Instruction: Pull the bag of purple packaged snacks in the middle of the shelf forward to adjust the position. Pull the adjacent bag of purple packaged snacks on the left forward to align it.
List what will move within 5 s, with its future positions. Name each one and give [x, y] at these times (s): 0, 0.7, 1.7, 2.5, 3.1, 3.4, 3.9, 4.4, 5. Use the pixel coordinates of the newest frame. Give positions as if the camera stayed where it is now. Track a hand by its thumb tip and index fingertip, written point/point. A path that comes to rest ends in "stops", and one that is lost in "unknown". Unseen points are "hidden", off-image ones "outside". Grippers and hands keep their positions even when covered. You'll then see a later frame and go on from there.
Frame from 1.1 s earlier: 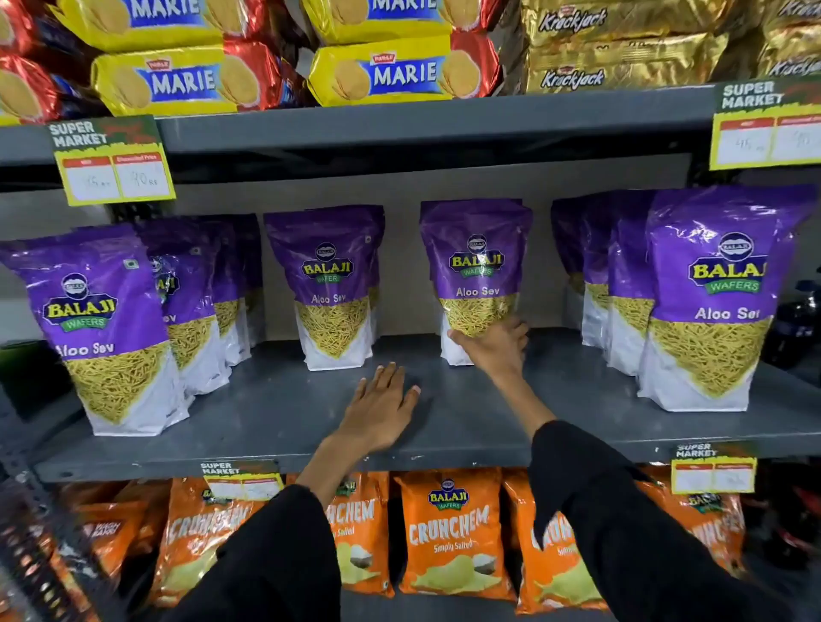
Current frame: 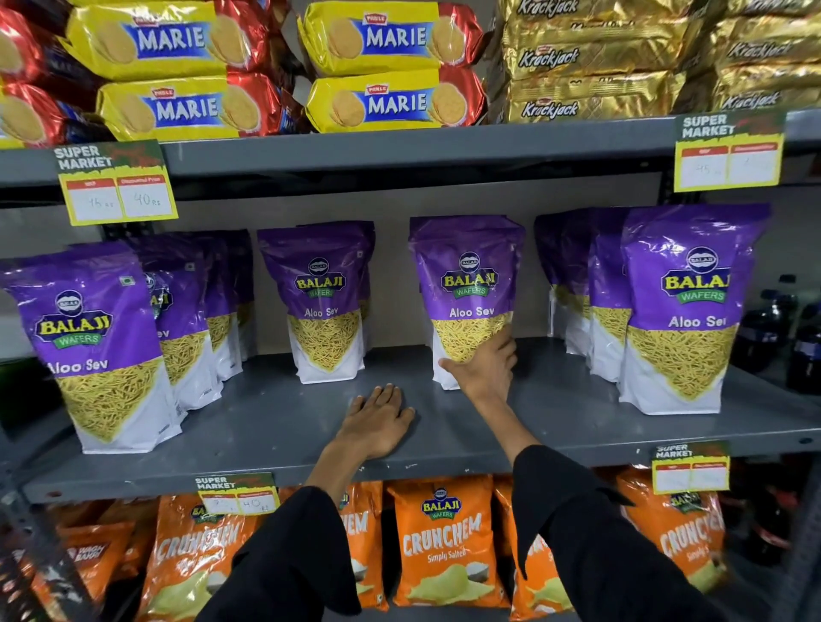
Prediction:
purple Balaji Aloo Sev bag: [468, 298] [486, 319] [497, 328] [485, 320] stops
left hand: [409, 407]/[397, 384] [411, 408]/[396, 388] [414, 415]/[401, 397] [412, 414]/[399, 391] [414, 414]/[400, 390] [414, 415]/[399, 390] [335, 413]/[330, 392] [258, 419]/[260, 397] [258, 419]/[260, 397]
right hand: [437, 364]/[509, 330] [449, 397]/[536, 354] [463, 419]/[549, 368] [453, 405]/[530, 360] [449, 402]/[527, 362] [446, 402]/[526, 362] [378, 413]/[389, 393] [289, 355]/[363, 329] [283, 361]/[361, 330]

